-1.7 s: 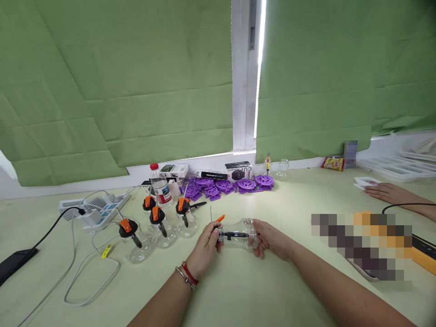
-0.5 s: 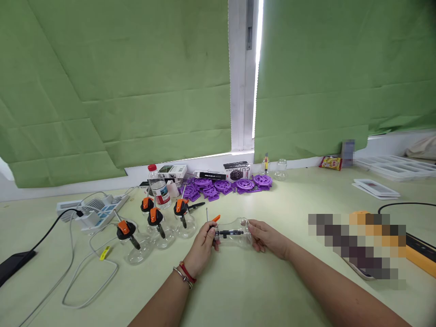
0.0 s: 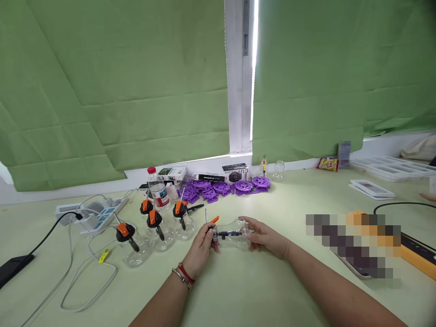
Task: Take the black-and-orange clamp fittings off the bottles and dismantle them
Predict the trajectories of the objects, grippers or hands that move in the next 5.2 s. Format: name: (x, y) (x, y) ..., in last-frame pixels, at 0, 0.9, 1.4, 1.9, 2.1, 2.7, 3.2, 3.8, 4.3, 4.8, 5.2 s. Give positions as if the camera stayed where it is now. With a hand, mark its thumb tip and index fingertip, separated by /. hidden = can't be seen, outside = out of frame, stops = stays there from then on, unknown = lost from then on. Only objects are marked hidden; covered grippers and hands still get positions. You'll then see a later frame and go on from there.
right hand: (247, 236)/(239, 219) (247, 240)/(239, 218) (246, 225)/(238, 232) (243, 229)/(237, 228) (244, 223)/(243, 240) (244, 227)/(238, 232) (246, 243)/(240, 212) (245, 224)/(243, 240) (245, 238)/(237, 220) (245, 233)/(238, 216) (244, 228)/(238, 231)

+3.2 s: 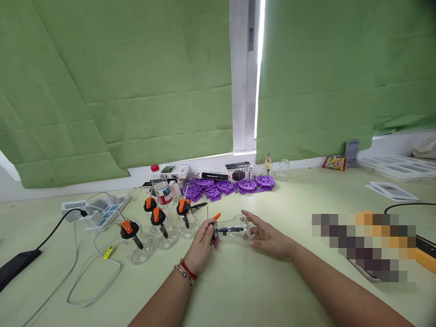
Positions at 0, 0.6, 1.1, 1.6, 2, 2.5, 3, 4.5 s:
right hand: (251, 242)/(244, 211) (250, 222)/(247, 239) (250, 236)/(241, 219) (250, 232)/(242, 214) (249, 227)/(242, 229) (251, 247)/(244, 211) (249, 220)/(245, 234) (248, 250)/(241, 218)

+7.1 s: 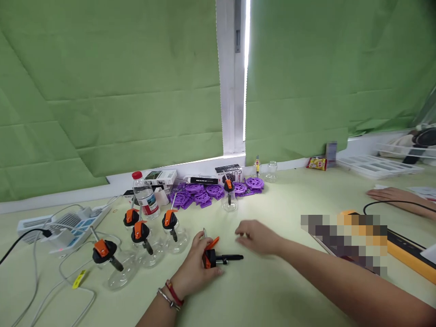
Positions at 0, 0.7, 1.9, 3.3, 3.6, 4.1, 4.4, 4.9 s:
black-and-orange sprayer fitting: (215, 258) (217, 253) (216, 253) (212, 248) (213, 249) (213, 246) (214, 247) (210, 244)
clear plastic bottle: (271, 171) (271, 171) hidden (237, 247) (238, 248) (237, 247) (238, 249) (233, 242)
left hand: (221, 273)/(215, 242) (210, 278)/(215, 238) (218, 271)/(216, 241) (218, 256)/(216, 241) (220, 256)/(218, 243) (217, 251)/(218, 239) (218, 252)/(219, 239) (213, 248)/(214, 237)
right hand: (239, 237)/(237, 236) (267, 177)/(284, 173) unknown

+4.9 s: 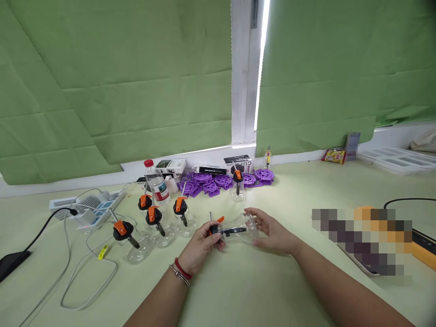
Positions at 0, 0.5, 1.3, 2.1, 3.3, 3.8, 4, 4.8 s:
right hand: (254, 243)/(246, 211) (253, 227)/(250, 229) (251, 226)/(246, 223) (252, 232)/(244, 211) (255, 231)/(245, 212) (256, 216)/(252, 237) (257, 230)/(246, 211) (255, 227)/(246, 211)

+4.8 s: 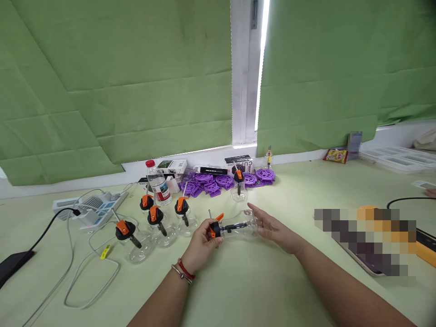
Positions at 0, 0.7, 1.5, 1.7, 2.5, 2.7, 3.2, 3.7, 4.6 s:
right hand: (256, 227)/(247, 211) (254, 219)/(247, 224) (254, 222)/(244, 218) (255, 217)/(246, 223) (254, 232)/(245, 211) (253, 224)/(245, 219) (257, 233)/(248, 207) (252, 229)/(245, 215) (250, 219)/(247, 230)

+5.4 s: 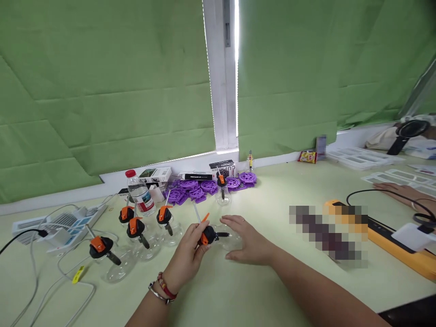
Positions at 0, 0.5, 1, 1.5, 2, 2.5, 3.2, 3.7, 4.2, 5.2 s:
black-and-orange sprayer fitting: (208, 235) (239, 216) (215, 212) (204, 197) stops
clear plastic bottle: (228, 237) (236, 220) (217, 227) (206, 213) stops
clear bottle with black-and-orange sprayer: (168, 227) (168, 227) (168, 228) (183, 211) (186, 208) stops
clear bottle with black-and-orange sprayer: (112, 257) (112, 257) (112, 257) (112, 257) (112, 257) (107, 258) (195, 277) (192, 268) (187, 265) (187, 249)
left hand: (207, 243)/(210, 220) (177, 231)/(153, 220) (177, 230)/(152, 217) (192, 214)/(181, 201) (180, 237)/(169, 220) (122, 248)/(100, 247) (196, 249)/(195, 235) (192, 235)/(191, 236) (187, 233)/(188, 237) (173, 231)/(176, 227)
right hand: (229, 255)/(221, 220) (233, 228)/(234, 207) (217, 233)/(215, 213) (205, 216)/(210, 200) (217, 208)/(219, 200) (207, 230)/(206, 230) (219, 220)/(225, 229) (213, 219)/(217, 227) (209, 223)/(211, 222) (209, 234)/(207, 229)

